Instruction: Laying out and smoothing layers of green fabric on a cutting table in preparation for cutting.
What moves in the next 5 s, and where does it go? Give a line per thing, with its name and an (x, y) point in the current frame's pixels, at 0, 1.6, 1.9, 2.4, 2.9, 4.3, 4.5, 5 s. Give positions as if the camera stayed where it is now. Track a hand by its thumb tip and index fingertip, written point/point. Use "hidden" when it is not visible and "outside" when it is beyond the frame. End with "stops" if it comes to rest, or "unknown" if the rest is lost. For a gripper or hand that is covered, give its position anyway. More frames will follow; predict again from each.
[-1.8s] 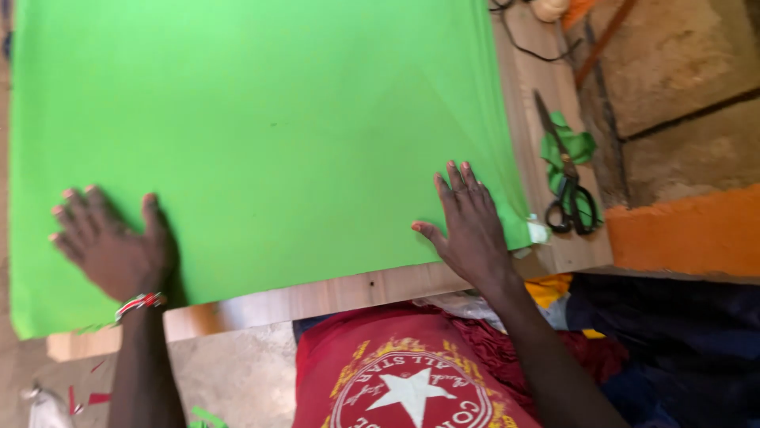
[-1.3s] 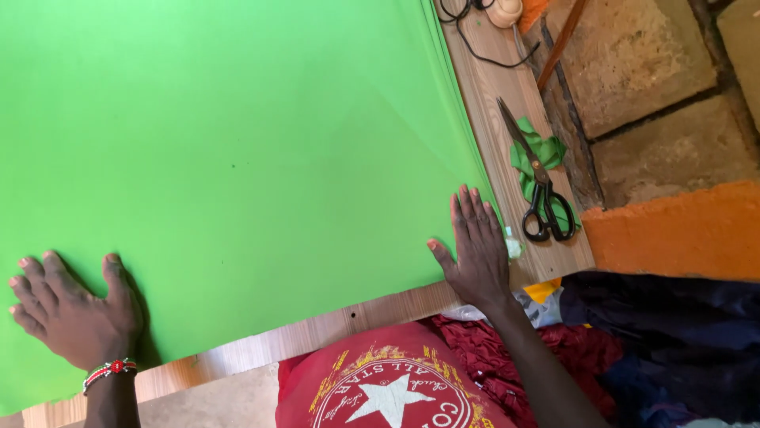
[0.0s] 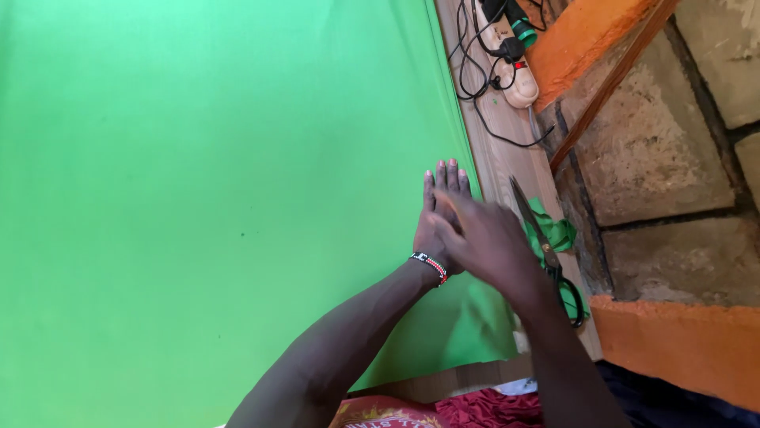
green fabric sheet: (237, 184) (235, 185) (234, 188) (225, 195) (224, 186) (224, 197) (232, 196) (279, 179)
left hand: (486, 225)/(468, 182) (468, 209)/(461, 172) (502, 231)/(462, 170) (505, 229)/(462, 168) (504, 226)/(463, 167) (496, 212)/(450, 162) (406, 229)/(371, 184) (196, 291)/(122, 267)
right hand: (426, 227)/(431, 201) (433, 240)/(466, 196) (445, 280)/(490, 239) (445, 282)/(493, 241) (447, 281)/(492, 241) (448, 283)/(493, 243) (451, 283)/(496, 243) (445, 285)/(490, 242)

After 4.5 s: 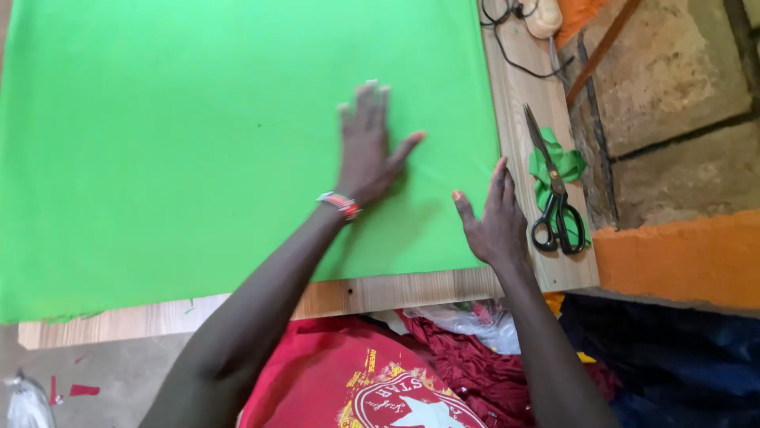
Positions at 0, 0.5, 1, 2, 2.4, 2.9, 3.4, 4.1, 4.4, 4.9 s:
green fabric sheet: (249, 131) (296, 118) (324, 111) (363, 123) (344, 101) (326, 69) stops
left hand: (419, 134)/(387, 87) (216, 172)/(148, 146) (203, 170)/(129, 142) (154, 201)/(113, 167) (48, 285)/(20, 249) outside outside outside outside outside
right hand: (458, 193)/(506, 158) (452, 193)/(500, 156) (457, 189)/(507, 156) (192, 224)/(213, 185) (198, 225)/(216, 187) (2, 242)/(18, 213) outside outside outside outside

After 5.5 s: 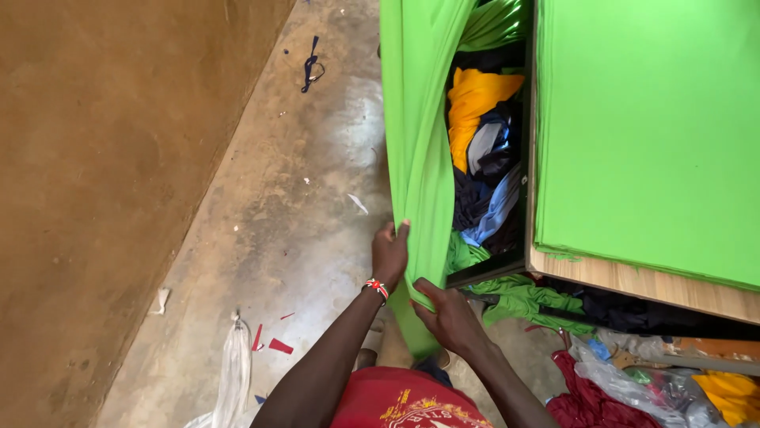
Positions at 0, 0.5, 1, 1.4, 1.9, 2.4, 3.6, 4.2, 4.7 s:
green fabric sheet: (418, 131) (431, 142) (432, 161) (430, 174) (415, 197) (415, 177) (421, 167) (406, 165) (413, 166)
left hand: (410, 230)/(408, 238) (422, 253)/(417, 244) (419, 296)/(415, 290) (384, 284)/(388, 275) (269, 292)/(279, 283) (409, 283)/(412, 243) (398, 244)/(402, 245) (411, 246)/(409, 256) (408, 254)/(410, 254)
right hand: (413, 306)/(412, 300) (418, 296)/(423, 288) (432, 299)/(438, 306) (457, 291)/(451, 288) (547, 313)/(545, 306) (428, 293)/(439, 286) (443, 268)/(443, 277) (420, 277)/(418, 280) (415, 284)/(423, 277)

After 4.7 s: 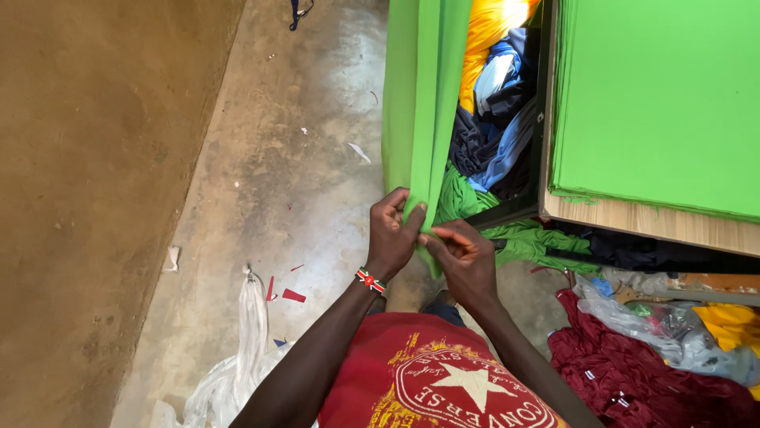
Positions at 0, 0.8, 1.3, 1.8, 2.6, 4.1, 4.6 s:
green fabric sheet: (418, 107) (423, 121) (420, 124) (419, 127) (430, 117) hidden (377, 18)
left hand: (414, 205)/(416, 206) (429, 214)/(428, 220) (425, 230)/(429, 236) (426, 230)/(431, 243) (440, 224)/(437, 239) unknown
right hand: (423, 238)/(432, 230) (434, 233)/(441, 225) (432, 243)/(439, 238) (431, 249)/(439, 242) (434, 245)/(435, 245) (465, 131)/(459, 129) (387, 143)/(376, 145)

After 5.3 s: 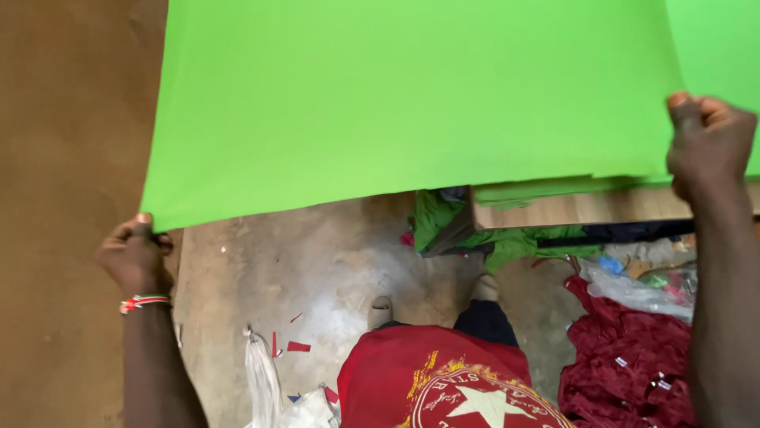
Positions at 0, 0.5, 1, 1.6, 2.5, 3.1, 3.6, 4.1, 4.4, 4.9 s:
green fabric sheet: (410, 83) (511, 67) (610, 35) (628, 38) (655, 46) (660, 49) (666, 62) (669, 75) (667, 86) (665, 90)
left hand: (146, 214)/(150, 222) (286, 192)/(290, 197) (382, 150)/(392, 169) (406, 137)/(411, 154) (433, 159)/(433, 165) (429, 156)/(428, 162) (440, 167)/(439, 169) (445, 181)/(444, 182) (446, 183)/(448, 192) (452, 185)/(452, 192)
right hand: (675, 92)/(683, 131) (755, 28)/outside outside outside outside outside outside outside outside outside

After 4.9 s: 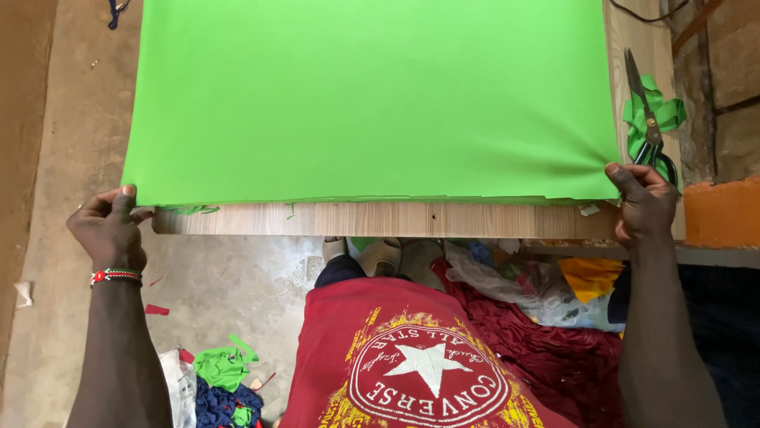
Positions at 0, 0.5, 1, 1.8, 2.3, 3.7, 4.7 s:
green fabric sheet: (372, 97) (373, 102) (372, 103) (374, 101) (373, 98) (369, 80) (369, 54)
left hand: (129, 186)/(131, 194) (132, 191)/(131, 198) (131, 194)/(129, 201) (134, 194)/(135, 196) (135, 197)/(135, 199) (493, 182)/(491, 112) (498, 177)/(500, 123)
right hand: (611, 166)/(620, 169) (613, 170)/(620, 170) (613, 173)/(620, 174) (605, 176)/(613, 177) (610, 178)/(616, 176) (605, 189)/(607, 188) (526, 149)/(574, 115)

